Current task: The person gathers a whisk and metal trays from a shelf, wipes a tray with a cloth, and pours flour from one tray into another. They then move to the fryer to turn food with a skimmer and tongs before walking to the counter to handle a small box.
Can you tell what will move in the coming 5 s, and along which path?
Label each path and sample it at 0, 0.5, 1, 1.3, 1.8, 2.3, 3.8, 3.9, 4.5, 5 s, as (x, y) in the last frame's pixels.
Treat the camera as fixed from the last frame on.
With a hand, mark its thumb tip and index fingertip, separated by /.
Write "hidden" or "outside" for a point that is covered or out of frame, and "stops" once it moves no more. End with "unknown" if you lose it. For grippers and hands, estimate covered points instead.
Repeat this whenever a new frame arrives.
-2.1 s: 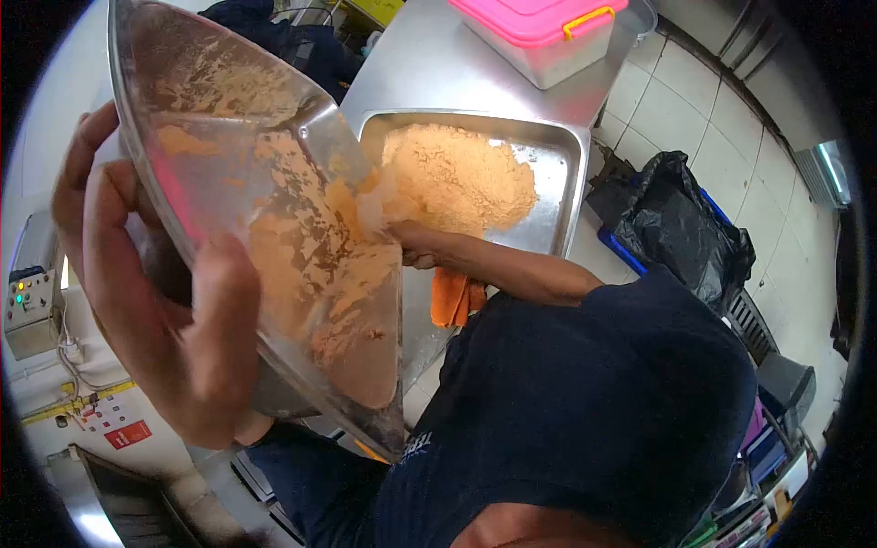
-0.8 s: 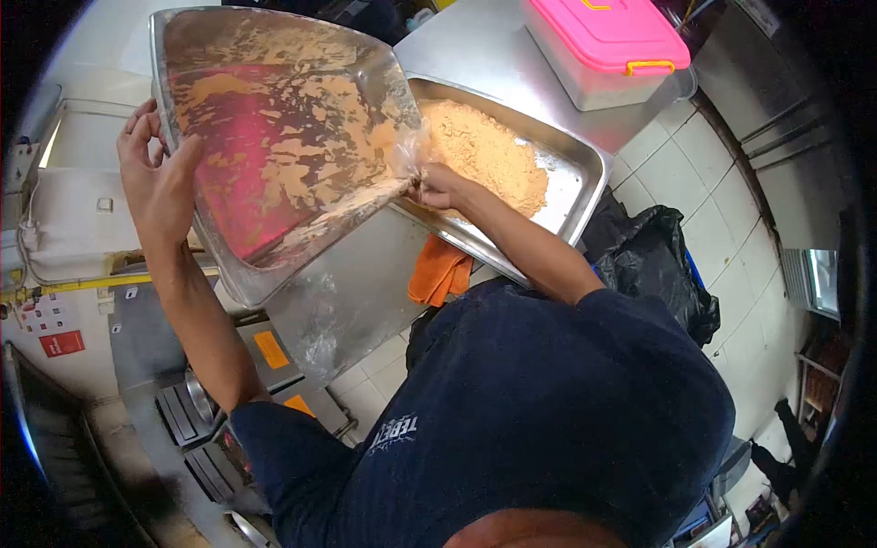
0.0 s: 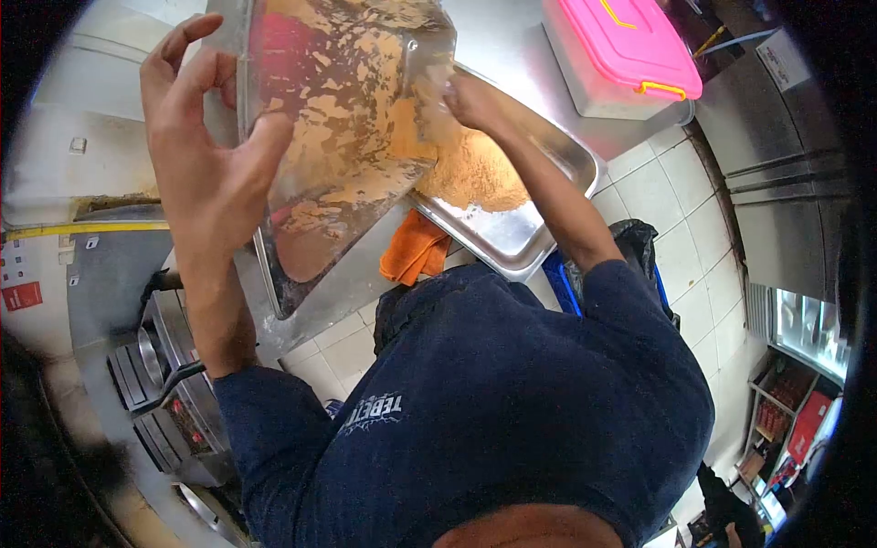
steel tray with flour residue: (343, 123) (347, 121) (337, 113) (293, 125) (242, 116) (231, 180) (298, 327) (296, 324) (304, 316) (316, 337)
steel tray with a heap of flour: (507, 185) (507, 185) (507, 185) (507, 185) (507, 185) (507, 185) (507, 185) (507, 185) (507, 185) (476, 185)
crumpled clear plastic bag: (430, 99) (404, 119) (448, 153) (507, 156) (510, 151) (527, 172) (272, 282) (275, 280) (284, 351) (284, 351)
left hand: (253, 109)/(236, 86) (257, 148)/(256, 117) (224, 119)/(215, 76) (143, 145)/(123, 106) (117, 268)/(101, 263) (161, 288)/(148, 283) (267, 379)/(257, 371) (265, 380)/(256, 372) (265, 371)/(267, 365) (269, 411)/(267, 414)
right hand: (451, 98)/(451, 87) (394, 135)/(396, 118) (462, 159)/(457, 150) (513, 159)/(515, 148) (516, 163)/(513, 144) (540, 161)/(541, 149) (258, 300)/(259, 299) (258, 312)/(256, 307) (463, 326)/(473, 319) (560, 286)/(569, 284)

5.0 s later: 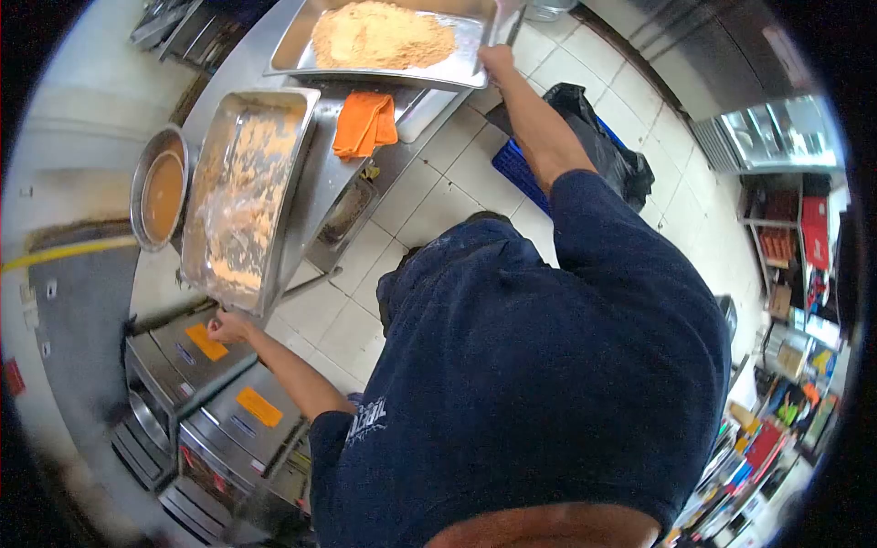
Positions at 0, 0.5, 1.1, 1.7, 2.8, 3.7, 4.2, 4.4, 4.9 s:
steel tray with a heap of flour: (384, 37) (402, 43) (552, 106) (552, 204) (374, 151) (358, 134) stops
left hand: (216, 314)/(216, 322) (364, 334)/(359, 337) (467, 214)/(466, 205) (463, 194)/(472, 199) (361, 183)/(361, 182) (374, 176)/(377, 183) (489, 187)/(505, 190) (549, 155)/(582, 172) (666, 294)/(668, 310)
right hand: (481, 53)/(491, 56) (503, 63)/(496, 65) (635, 185)/(624, 180) (587, 296)/(582, 291) (422, 148)/(426, 145) (466, 221)/(464, 227) (509, 193)/(529, 175) (539, 199)/(568, 172) (649, 305)/(668, 296)

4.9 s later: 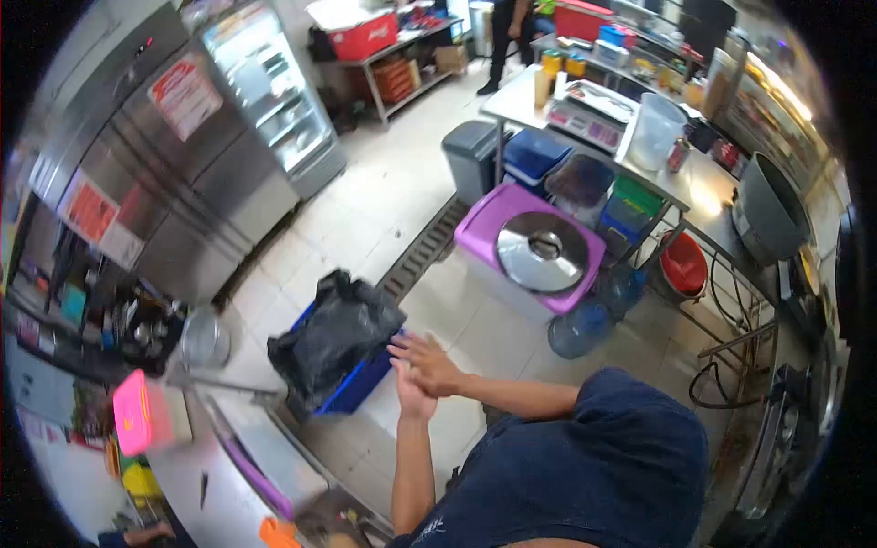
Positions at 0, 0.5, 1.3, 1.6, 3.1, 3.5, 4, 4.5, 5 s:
left hand: (392, 358)/(415, 335) (442, 249)/(449, 241) (379, 155)/(381, 160) (367, 136)/(366, 140) (263, 191)/(259, 199) (271, 242)/(271, 248) (252, 262)/(255, 260) (172, 366)/(174, 366) (157, 411)/(159, 410)
right hand: (406, 377)/(396, 349) (478, 238)/(446, 239) (512, 261)/(517, 266) (480, 249)/(485, 249) (306, 153)/(310, 152) (242, 197)/(244, 198) (195, 266)/(198, 266) (184, 296)/(183, 297) (131, 365)/(133, 368)

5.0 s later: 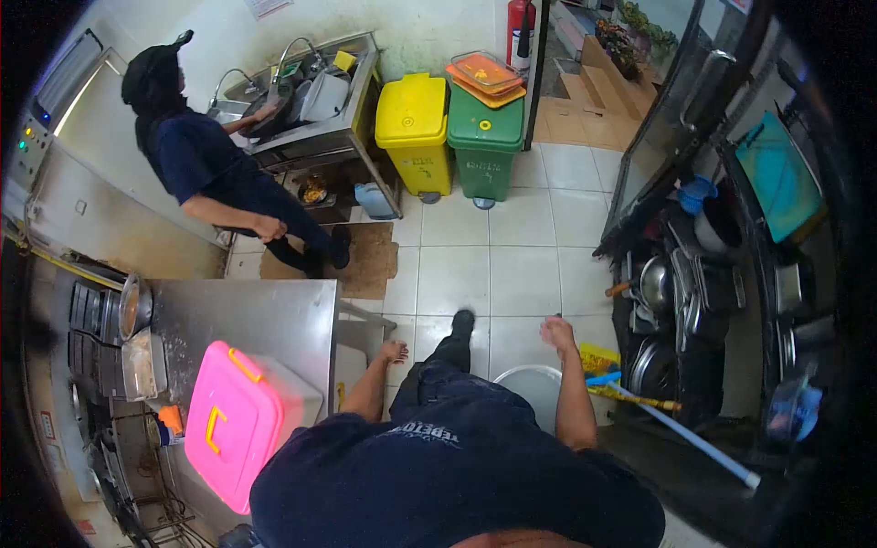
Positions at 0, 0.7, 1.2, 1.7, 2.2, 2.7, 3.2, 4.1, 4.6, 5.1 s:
left hand: (404, 344)/(407, 348) (518, 143)/(520, 147) (555, 106)/(557, 111) (563, 74)/(560, 75) (573, 37)/(574, 43) (574, 48)/(571, 47) (613, 115)/(609, 127) (570, 83)/(557, 92) (578, 326)/(554, 323) (396, 524)/(379, 522)
right hand: (548, 324)/(545, 322) (603, 256)/(598, 262) (629, 118)/(628, 120) (634, 113)/(636, 117) (612, 59)/(614, 60) (578, 38)/(577, 40) (580, 68)/(574, 72) (562, 148)/(564, 165) (620, 283)/(622, 302) (410, 507)/(412, 507)

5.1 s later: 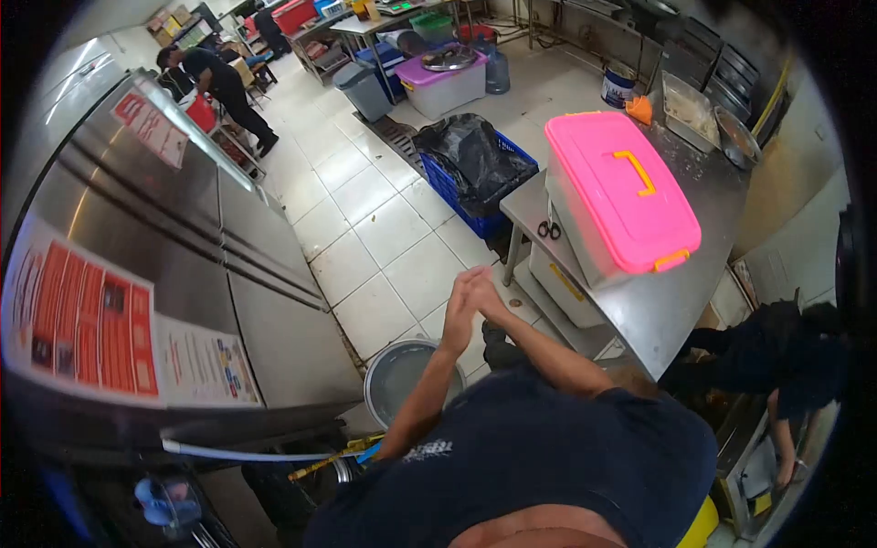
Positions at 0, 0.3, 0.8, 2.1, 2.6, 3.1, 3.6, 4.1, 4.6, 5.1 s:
left hand: (472, 290)/(482, 271) (392, 197)/(385, 192) (338, 93)/(354, 86) outside outside outside outside (631, 64)/(629, 66) (678, 81)/(676, 83) (679, 84)/(677, 86)
right hand: (462, 287)/(458, 284) (395, 167)/(380, 181) (334, 106)/(331, 100) outside outside outside outside (730, 23)/(733, 24) (770, 77)/(776, 77) (775, 87)/(782, 84)

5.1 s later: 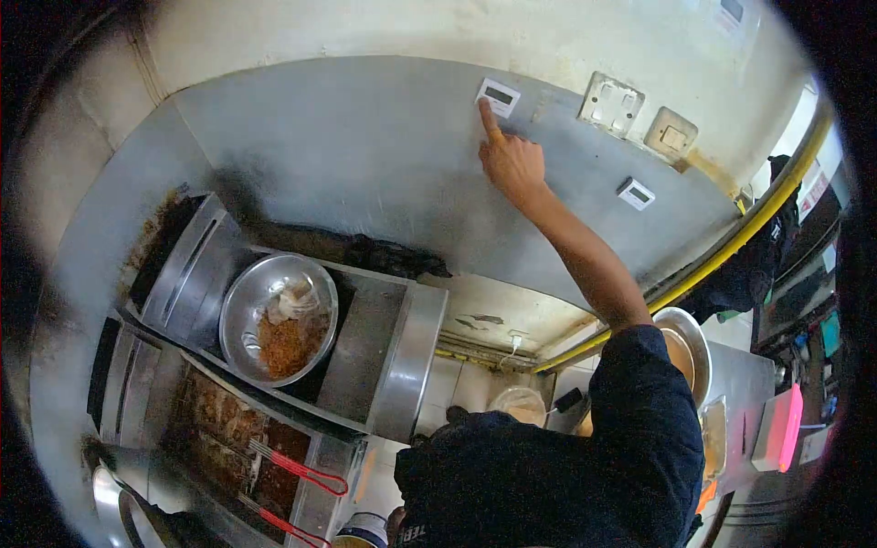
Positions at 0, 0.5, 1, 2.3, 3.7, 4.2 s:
left hand: (395, 491)/(402, 494) (403, 492)/(410, 495) (412, 509)/(417, 510) outside outside outside
right hand: (488, 154)/(489, 106) (482, 156)/(489, 107) (428, 228)/(439, 223) unknown

